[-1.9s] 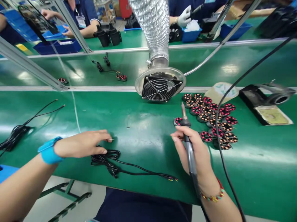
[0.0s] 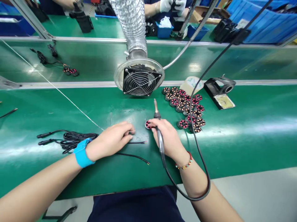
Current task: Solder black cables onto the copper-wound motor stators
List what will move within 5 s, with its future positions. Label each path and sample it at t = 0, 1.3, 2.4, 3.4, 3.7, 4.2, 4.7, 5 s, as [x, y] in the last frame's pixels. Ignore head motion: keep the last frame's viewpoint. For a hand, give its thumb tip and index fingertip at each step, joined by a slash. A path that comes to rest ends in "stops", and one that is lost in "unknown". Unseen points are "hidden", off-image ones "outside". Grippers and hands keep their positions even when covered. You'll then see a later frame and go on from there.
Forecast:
soldering iron: [159, 133] [155, 133] [152, 135] [163, 132] [164, 132] [164, 132] [161, 136] [167, 135]
copper-wound motor stator: [149, 125] [145, 129] [144, 132] [150, 128] stops
bundled black cable: [80, 136] [82, 135] [83, 135] [84, 135] stops
thin silver solder wire: [56, 88] [68, 90] [64, 94] [69, 92] [70, 95] [71, 92] [71, 97] [73, 88]
left hand: [130, 135]/[133, 136] [137, 126]/[138, 126] [140, 123]/[135, 129] [140, 135]/[138, 138] [141, 136]/[138, 139] [142, 131]/[140, 135] [145, 134]/[142, 139] [141, 127]/[139, 131]
right hand: [154, 128]/[147, 123] [146, 134]/[145, 121] [145, 135]/[140, 126] [155, 130]/[150, 119] [150, 132]/[152, 120] [149, 133]/[152, 120] [147, 136]/[149, 125] [155, 128]/[153, 117]

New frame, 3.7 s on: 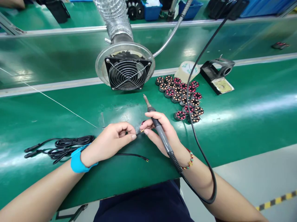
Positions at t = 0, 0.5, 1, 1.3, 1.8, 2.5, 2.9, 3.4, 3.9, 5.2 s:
soldering iron: [159, 128] [159, 128] [156, 133] [163, 131] [184, 134] [170, 129] [150, 128] [151, 130] [177, 129] [151, 129]
thin silver solder wire: [51, 99] [54, 96] [54, 101] [57, 91] [70, 101] [73, 103] [68, 100] [64, 96] [71, 101] [72, 100]
left hand: [135, 135]/[133, 138] [136, 129]/[135, 134] [140, 132]/[137, 139] [136, 124]/[133, 129] [135, 124]/[134, 129] [134, 124]/[134, 129] [135, 123]/[134, 128] [135, 125]/[134, 129] [136, 124]/[135, 129] [135, 123]/[135, 128]
right hand: [144, 130]/[145, 116] [142, 131]/[145, 116] [142, 134]/[142, 123] [150, 124]/[146, 113] [160, 126]/[157, 128] [152, 124]/[151, 114] [142, 126]/[134, 115] [142, 124]/[136, 114] [157, 123]/[155, 115] [143, 126]/[138, 115]

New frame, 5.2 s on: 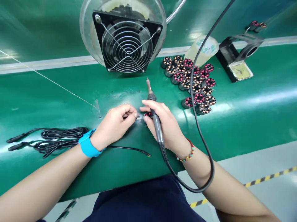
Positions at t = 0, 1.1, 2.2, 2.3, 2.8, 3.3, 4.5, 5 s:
soldering iron: [156, 120] [157, 120] [205, 136] [204, 136] [201, 134] [159, 125] [155, 124] [159, 123]
thin silver solder wire: [51, 81] [42, 62] [62, 87] [64, 89] [65, 89] [60, 86] [48, 75] [52, 59]
left hand: [136, 114]/[136, 118] [137, 118]/[138, 122] [134, 120]/[136, 125] [134, 120]/[137, 125] [135, 120]/[137, 125] [135, 121]/[137, 125] [134, 116]/[134, 118] [136, 120]/[140, 123]
right hand: [146, 116]/[140, 103] [144, 119]/[140, 104] [174, 123]/[166, 128] [171, 124]/[165, 128] [170, 121]/[163, 120] [146, 120]/[139, 110] [144, 119]/[138, 108] [146, 119]/[141, 107]

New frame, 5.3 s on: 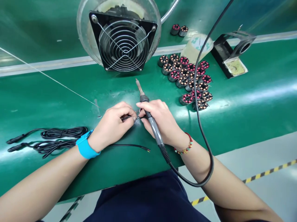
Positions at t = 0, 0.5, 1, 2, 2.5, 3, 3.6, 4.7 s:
soldering iron: [151, 121] [156, 120] [202, 126] [173, 122] [154, 122] [157, 121] [149, 119] [153, 122]
thin silver solder wire: [49, 77] [59, 83] [67, 84] [70, 85] [69, 88] [69, 89] [60, 97] [28, 70]
left hand: [132, 117]/[136, 120] [133, 117]/[137, 121] [134, 115]/[136, 120] [134, 115]/[137, 120] [134, 115]/[137, 119] [135, 114]/[135, 118] [132, 114]/[128, 119] [140, 119]/[140, 128]
right hand: [144, 117]/[134, 106] [144, 114]/[137, 101] [169, 116]/[162, 118] [149, 112]/[145, 99] [143, 114]/[134, 106] [145, 113]/[138, 103] [143, 118]/[134, 103] [144, 115]/[137, 104]

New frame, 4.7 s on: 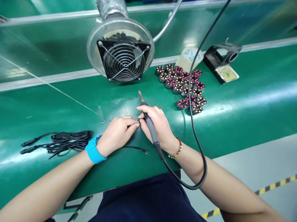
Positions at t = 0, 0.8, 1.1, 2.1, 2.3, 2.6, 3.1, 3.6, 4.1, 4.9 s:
soldering iron: [150, 126] [160, 120] [159, 122] [161, 131] [196, 114] [187, 111] [150, 123] [147, 124] [148, 125] [149, 127]
copper-wound motor stator: hidden [155, 113] [129, 93] stops
copper-wound motor stator: [182, 104] [182, 104] [182, 104] [182, 104] [181, 104] [179, 105] [138, 124] [139, 124] [139, 125] [139, 127]
bundled black cable: [71, 136] [81, 130] [58, 110] stops
thin silver solder wire: [51, 86] outside outside [27, 80] outside [8, 72] outside [17, 86] [37, 86] [32, 87]
left hand: [139, 123]/[139, 131] [61, 134]/[65, 131] [41, 112]/[42, 109] [130, 130]/[128, 135] [134, 133]/[130, 142] [136, 129]/[132, 137] [124, 122]/[125, 121] [133, 125]/[131, 130] [133, 124]/[132, 123] [131, 121]/[128, 127]
right hand: [143, 119]/[136, 109] [151, 113]/[150, 102] [146, 116]/[144, 106] [150, 120]/[140, 116] [188, 111]/[177, 102] [183, 110]/[175, 104] [145, 126]/[134, 116] [137, 127]/[134, 117] [137, 128]/[135, 117] [138, 132]/[133, 121]

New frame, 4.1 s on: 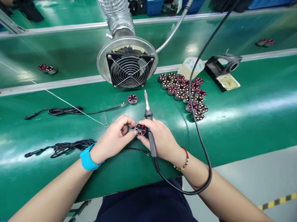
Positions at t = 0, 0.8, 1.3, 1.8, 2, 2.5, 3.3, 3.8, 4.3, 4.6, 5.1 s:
soldering iron: [150, 131] [151, 133] [157, 128] [164, 127] [163, 127] [163, 127] [161, 131] [162, 129] [187, 151] [191, 153] [190, 153]
copper-wound motor stator: [141, 129] [141, 132] [148, 126] stops
thin silver solder wire: [53, 94] [50, 96] [57, 88] [58, 94] [60, 94] [58, 97] [53, 105] [52, 97] [63, 103] [75, 106] [79, 108]
left hand: [136, 129]/[134, 128] [134, 126]/[131, 132] [137, 148]/[137, 147] [138, 133]/[137, 136] [138, 135]/[138, 138] [139, 134]/[139, 140] [145, 135]/[142, 145] [141, 132]/[139, 138] [137, 128]/[135, 136] stops
right hand: [139, 133]/[138, 123] [140, 137]/[136, 127] [154, 130]/[144, 119] [148, 130]/[150, 115] [147, 131]/[150, 115] [146, 132]/[150, 117] [145, 134]/[148, 120] [148, 129]/[148, 116] [165, 139]/[163, 134] [164, 142]/[165, 139] [163, 142]/[164, 138]

